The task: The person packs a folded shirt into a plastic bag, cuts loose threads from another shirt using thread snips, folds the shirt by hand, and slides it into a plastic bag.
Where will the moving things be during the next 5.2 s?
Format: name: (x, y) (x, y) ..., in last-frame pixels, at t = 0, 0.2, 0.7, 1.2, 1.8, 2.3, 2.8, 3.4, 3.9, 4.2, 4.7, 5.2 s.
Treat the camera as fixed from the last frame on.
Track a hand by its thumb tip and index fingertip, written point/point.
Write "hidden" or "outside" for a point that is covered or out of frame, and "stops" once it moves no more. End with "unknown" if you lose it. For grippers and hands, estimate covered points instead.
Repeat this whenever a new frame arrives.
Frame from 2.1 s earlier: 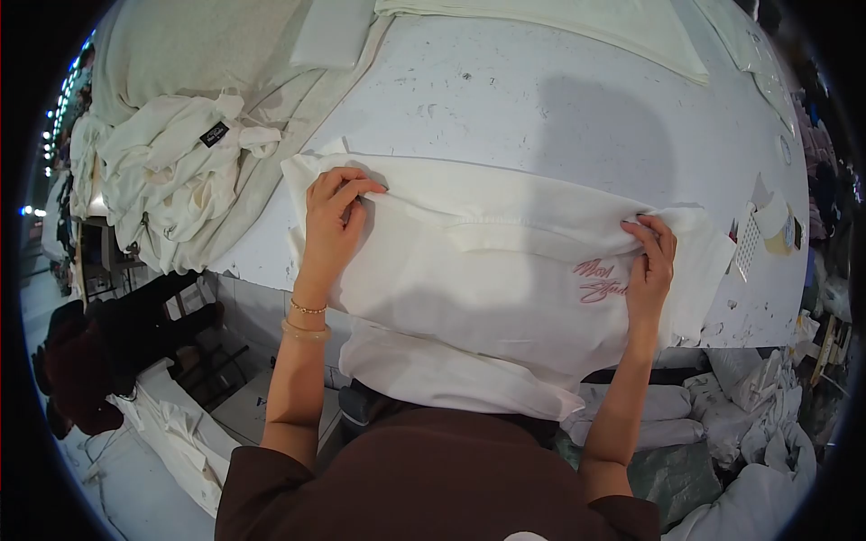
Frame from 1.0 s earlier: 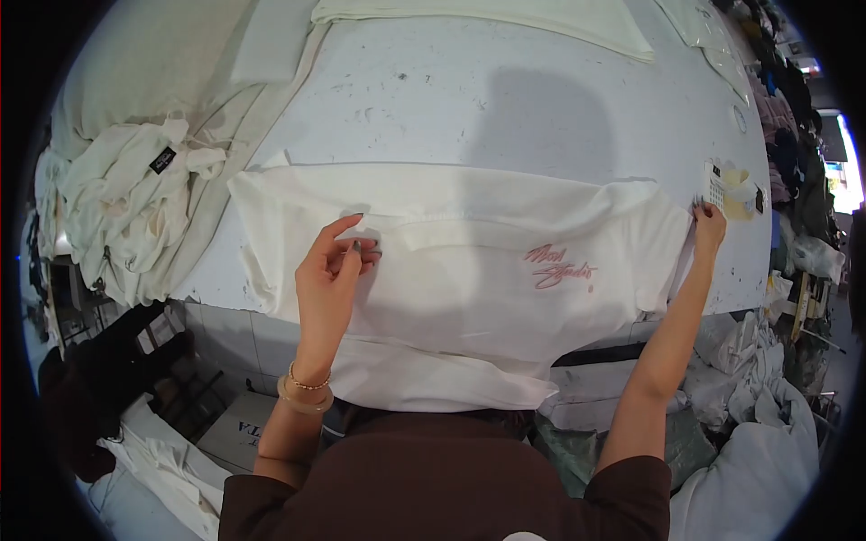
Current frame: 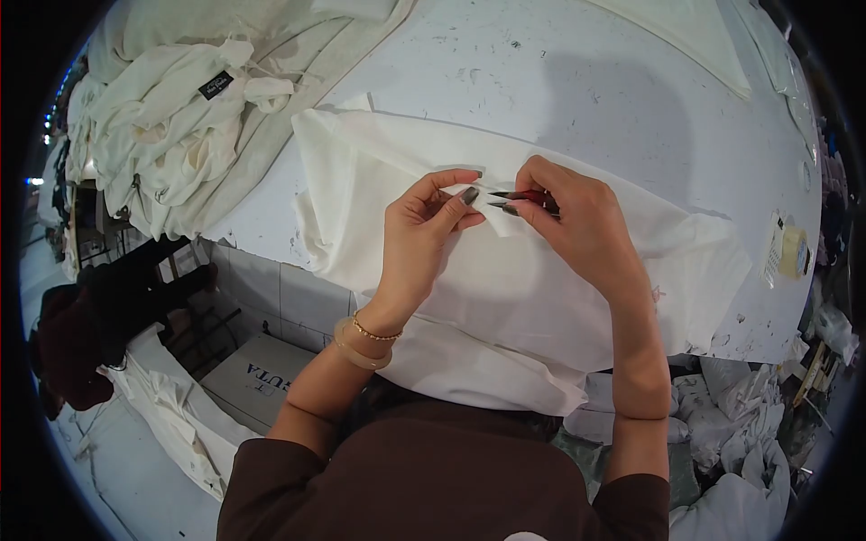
white T-shirt with pink script logo: (494, 270) (495, 272) (496, 274) (497, 275) (497, 276) (498, 276) (497, 274) (495, 274) (518, 277) (523, 263) (520, 268) (516, 273)
red-handled thread snips: (525, 202) (516, 194) (535, 153) (544, 197) (524, 210) (533, 211) (529, 212) (587, 205) (648, 231) (697, 196) (722, 205) (718, 210)
left hand: (465, 193)/(473, 174) (465, 195)/(472, 177) (469, 219)/(477, 200) (466, 213)/(472, 200) (465, 209)/(472, 200) (466, 215)/(475, 199) (467, 208)/(475, 193) (465, 209)/(472, 194) (498, 187)/(514, 169) (487, 109)/(493, 98) (471, 118)/(495, 101) (434, 111)/(456, 111)
right hand: (522, 203)/(542, 198) (514, 198)/(525, 190) (533, 168)/(527, 161) (532, 209)/(547, 188) (520, 221)/(532, 209) (531, 221)/(542, 205) (526, 222)/(537, 207) (586, 200)/(586, 190) (624, 228)/(647, 216) (674, 202)/(680, 191) (697, 200)/(691, 190) (692, 197)/(680, 191)

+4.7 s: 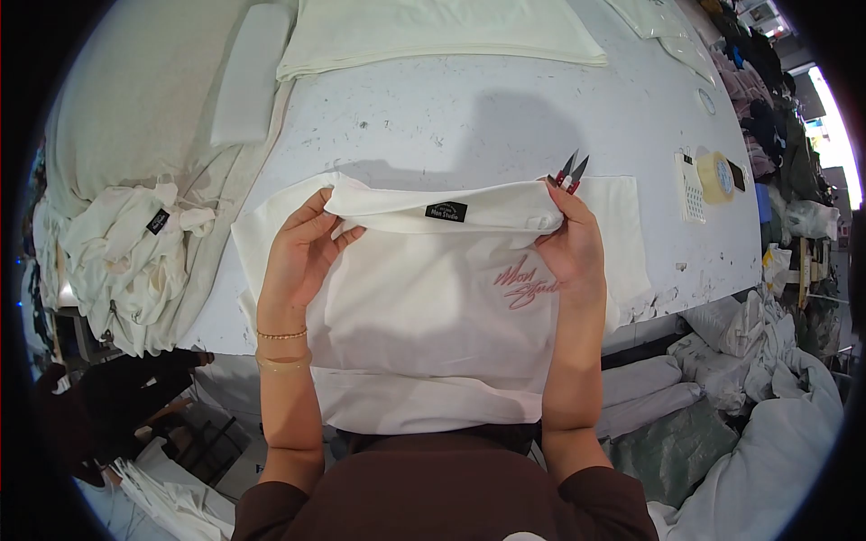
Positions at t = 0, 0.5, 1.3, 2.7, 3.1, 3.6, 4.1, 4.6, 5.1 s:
white T-shirt with pink script logo: (440, 308) (436, 314) (439, 320) (440, 227) (440, 230) (438, 227) (440, 227) (438, 231) (438, 237)
red-handled thread snips: (568, 179) (557, 186) (541, 189) (487, 146) (482, 148) (489, 142) (488, 148) (485, 147) (479, 134)
left hand: (326, 207)/(345, 185) (302, 210)/(319, 204) (472, 241)/(485, 222) (448, 166)/(451, 167) (447, 169)/(452, 169) (448, 168)/(452, 168) (450, 170)/(453, 172) stops
right hand: (554, 186)/(544, 180) (540, 186)/(525, 187) (522, 192)/(505, 204) (484, 156)/(482, 139) (479, 161)/(475, 141) (484, 150)/(482, 136) (481, 160)/(477, 143) (477, 159)/(475, 139) (470, 150)/(467, 131)

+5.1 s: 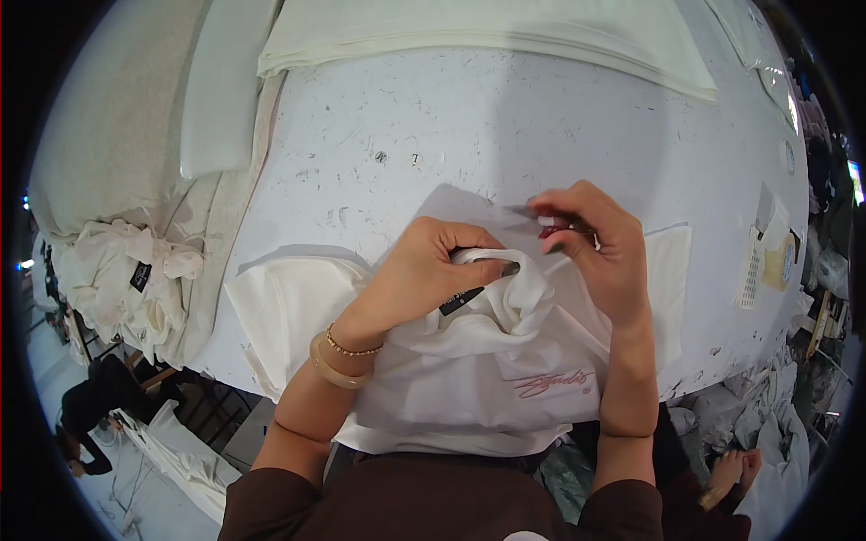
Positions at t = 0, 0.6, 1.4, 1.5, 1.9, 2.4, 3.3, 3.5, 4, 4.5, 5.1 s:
white T-shirt with pink script logo: (471, 360) (449, 438) (437, 486) (437, 486) (440, 474) (440, 470) (438, 471) (438, 472) (460, 447) (470, 444) (463, 449)
red-handled thread snips: (552, 225) (506, 386) (558, 460) (552, 455) (535, 435) (525, 427) (525, 423) (539, 421) (515, 379) (555, 361) (529, 360)
left hand: (501, 266)/(500, 267) (463, 357)/(473, 345) (468, 440)/(467, 440) (468, 438)/(467, 438) (468, 418)/(468, 416) (467, 413)/(468, 411) (464, 418)/(472, 412) (465, 417)/(472, 415) (448, 363)/(457, 352) (455, 373)/(469, 370) (449, 397)/(464, 389)
right hand: (534, 247)/(535, 216) (510, 368)/(507, 370) (544, 467)/(564, 453) (535, 460)/(557, 452) (526, 442)/(549, 434) (517, 433)/(539, 426) (515, 430)/(534, 420) (532, 419)/(546, 408) (532, 378)/(529, 376) (536, 369)/(527, 358) (491, 394)/(500, 356)

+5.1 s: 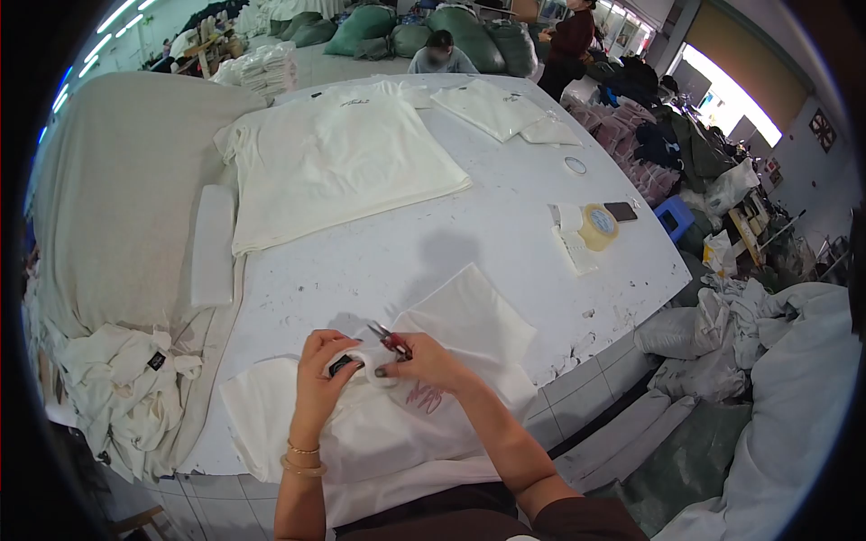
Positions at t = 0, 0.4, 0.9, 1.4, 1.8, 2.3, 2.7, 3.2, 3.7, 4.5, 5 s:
white T-shirt with pink script logo: (386, 423) (371, 426) (359, 429) (344, 426) (348, 435) (348, 432) (343, 431) (350, 431) (347, 427) (349, 430) (362, 427)
red-handled thread snips: (392, 342) (414, 333) (419, 333) (395, 314) (360, 350) (363, 354) (334, 394) (345, 364) (372, 308) (384, 349) (390, 327)
left hand: (352, 367)/(351, 345) (273, 389)/(278, 378) (309, 383)/(311, 374) (302, 374)/(306, 367) (337, 400)/(325, 381) (317, 380)/(327, 384) (311, 364)/(324, 379) (309, 363)/(324, 371) (311, 363)/(322, 372) (308, 371)/(298, 358) (272, 370)/(277, 355)
right hand: (380, 368)/(380, 351) (402, 354)/(402, 345) (407, 352)/(403, 343) (378, 337)/(363, 328) (350, 369)/(351, 371) (351, 382)/(334, 367) (341, 373)/(320, 368) (346, 357)/(332, 351) (349, 319)/(357, 327) (366, 343)/(371, 339) (384, 344)/(385, 354)

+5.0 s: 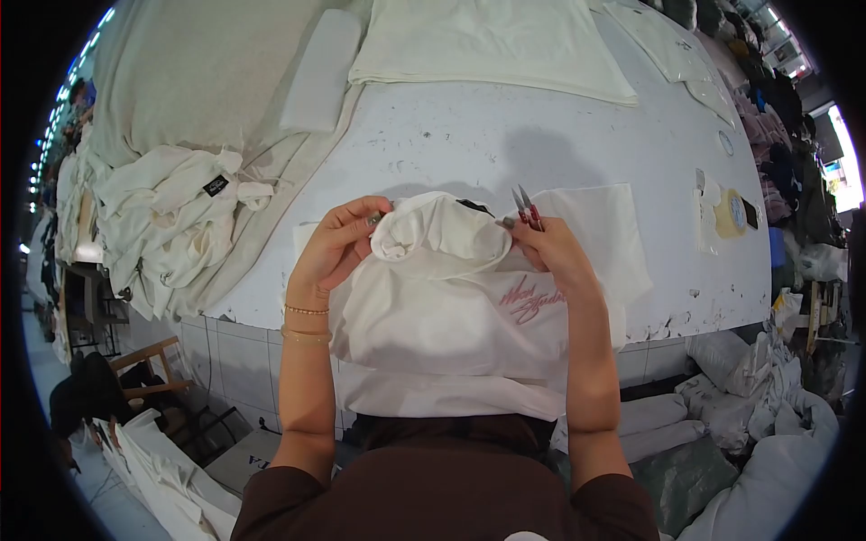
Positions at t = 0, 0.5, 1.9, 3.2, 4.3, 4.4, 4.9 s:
white T-shirt with pink script logo: (457, 318) (461, 278) (474, 271) (442, 251) (491, 252) (490, 251) (474, 267)
red-handled thread snips: (529, 214) (576, 148) (668, 205) (647, 181) (485, 263) (480, 258) (484, 191)
left hand: (372, 218)/(385, 202) (385, 147)/(379, 125) (302, 266)/(299, 254) (228, 221)/(241, 165) (412, 330)/(414, 321) (400, 306)/(400, 290) (402, 269)/(407, 249)
right hand: (516, 230)/(510, 241) (563, 170)/(574, 164) (666, 210)/(672, 207) (645, 187)/(649, 183) (471, 274)/(476, 266) (468, 273)/(471, 263) (460, 212)/(455, 207)

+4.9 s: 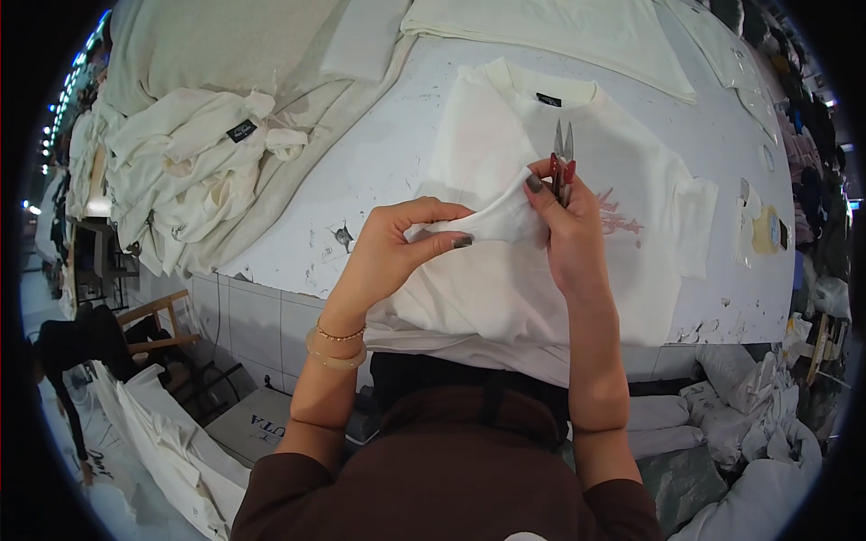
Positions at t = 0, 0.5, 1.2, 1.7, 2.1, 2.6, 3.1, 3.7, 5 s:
white T-shirt with pink script logo: (521, 243) (528, 238) (528, 238) (543, 238) (559, 238) (542, 241) (534, 242) (532, 237) (535, 235)
red-handled thread snips: (562, 165) (625, 241) (679, 228) (726, 267) (708, 230) (703, 277) (678, 271) (676, 266) (671, 265)
left hand: (461, 240)/(468, 218) (438, 306)/(463, 292) (460, 316)/(467, 302) (461, 294)/(469, 287) (570, 286)/(582, 278) (626, 267)/(621, 258) (637, 242)/(640, 241) stops
right hand: (532, 184)/(527, 177) (607, 244)/(607, 250) (674, 225)/(673, 233) (707, 260)/(704, 264) (709, 230)/(700, 226) (697, 269)/(687, 276) (668, 282)/(688, 261) (669, 283)/(687, 257) (667, 280)/(680, 253)

